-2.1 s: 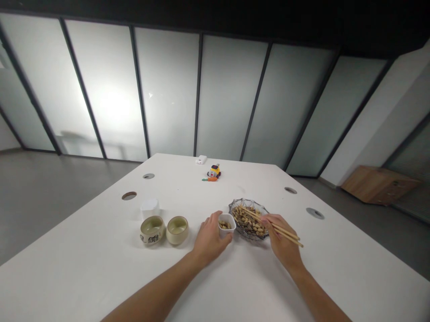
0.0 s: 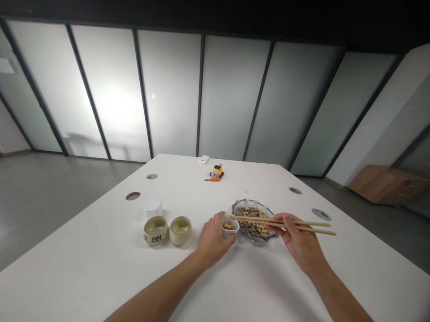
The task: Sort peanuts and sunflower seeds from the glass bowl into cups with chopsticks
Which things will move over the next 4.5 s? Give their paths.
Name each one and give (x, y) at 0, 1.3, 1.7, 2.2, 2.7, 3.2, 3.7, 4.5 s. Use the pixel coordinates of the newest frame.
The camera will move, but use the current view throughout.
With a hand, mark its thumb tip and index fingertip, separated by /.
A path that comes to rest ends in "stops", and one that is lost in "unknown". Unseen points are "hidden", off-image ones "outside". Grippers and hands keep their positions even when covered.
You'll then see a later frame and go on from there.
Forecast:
right hand: (285, 215)/(277, 220) (285, 213)/(277, 217) (283, 213)/(276, 218) (273, 216)/(269, 219) (288, 211)/(280, 217) (281, 214)/(275, 218) stops

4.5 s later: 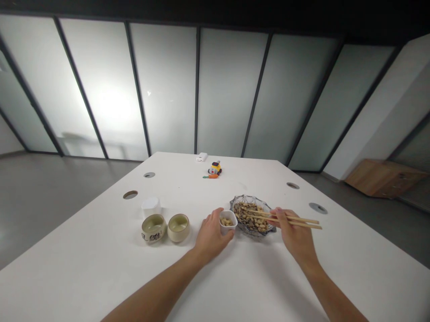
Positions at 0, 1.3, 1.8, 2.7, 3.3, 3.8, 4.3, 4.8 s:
right hand: (277, 208)/(271, 214) (282, 206)/(274, 212) (271, 209)/(268, 218) (287, 208)/(276, 214) (271, 214)/(267, 220) (273, 214)/(268, 218) (275, 214)/(267, 218) (269, 215)/(266, 221)

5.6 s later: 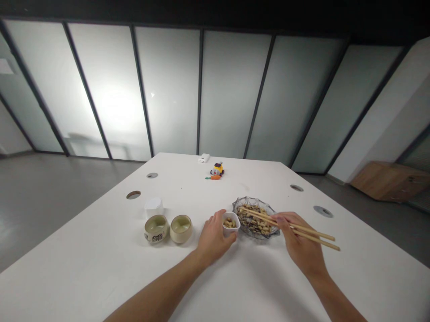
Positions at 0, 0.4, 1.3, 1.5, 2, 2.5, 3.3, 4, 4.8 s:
pair of wooden chopsticks: (288, 225) (287, 227) (279, 224) (283, 224) (291, 220) (286, 225) (276, 226) (292, 220) (290, 220)
right hand: (278, 216)/(271, 219) (280, 217)/(271, 221) (270, 218)/(266, 222) (274, 215)/(271, 219) (286, 210)/(278, 215) (277, 216)/(274, 222) (267, 221)/(263, 222) (290, 210)/(280, 215) (285, 210)/(278, 212)

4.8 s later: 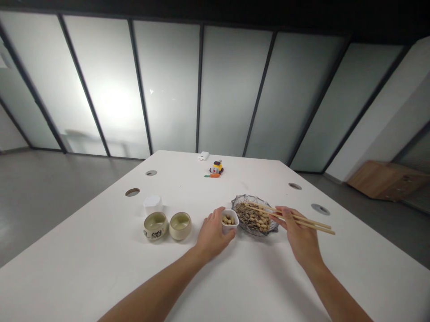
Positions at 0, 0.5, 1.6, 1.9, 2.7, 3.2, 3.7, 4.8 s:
pair of wooden chopsticks: (288, 217) (285, 219) (280, 219) (275, 219) (278, 219) (277, 218) (286, 219) (297, 221)
right hand: (283, 207)/(276, 210) (276, 209)/(272, 211) (272, 212)/(267, 213) (266, 213)/(262, 213) (269, 213)/(264, 212) (270, 212)/(264, 214) (282, 209)/(273, 214) (286, 209)/(277, 211)

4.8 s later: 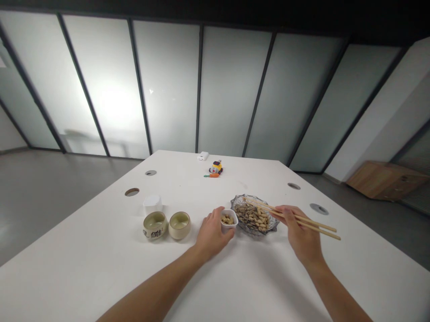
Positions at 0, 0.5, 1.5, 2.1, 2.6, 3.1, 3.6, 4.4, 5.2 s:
pair of wooden chopsticks: (296, 220) (299, 220) (285, 223) (288, 219) (287, 219) (287, 222) (297, 217) (306, 217) (291, 218)
right hand: (285, 208)/(276, 211) (285, 209)/(279, 213) (273, 216)/(269, 218) (282, 209)/(274, 213) (279, 211)/(275, 216) (274, 212)/(270, 216) (288, 205)/(281, 209) (299, 203)/(289, 211) (281, 210)/(275, 214)

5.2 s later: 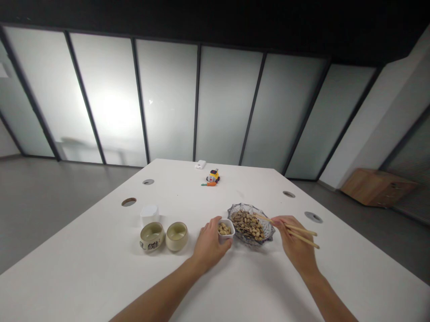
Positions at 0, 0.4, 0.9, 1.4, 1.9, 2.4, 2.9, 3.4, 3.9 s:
pair of wooden chopsticks: (286, 227) (296, 230) (290, 228) (272, 231) (284, 227) (280, 226) (300, 225) (287, 229) (286, 225)
right hand: (275, 219)/(271, 223) (295, 218)/(286, 231) (280, 218)/(275, 223) (261, 224)/(257, 228) (275, 218)/(270, 217) (274, 215)/(269, 219) (296, 210)/(288, 214) (272, 221)/(268, 223) (275, 216)/(273, 221)

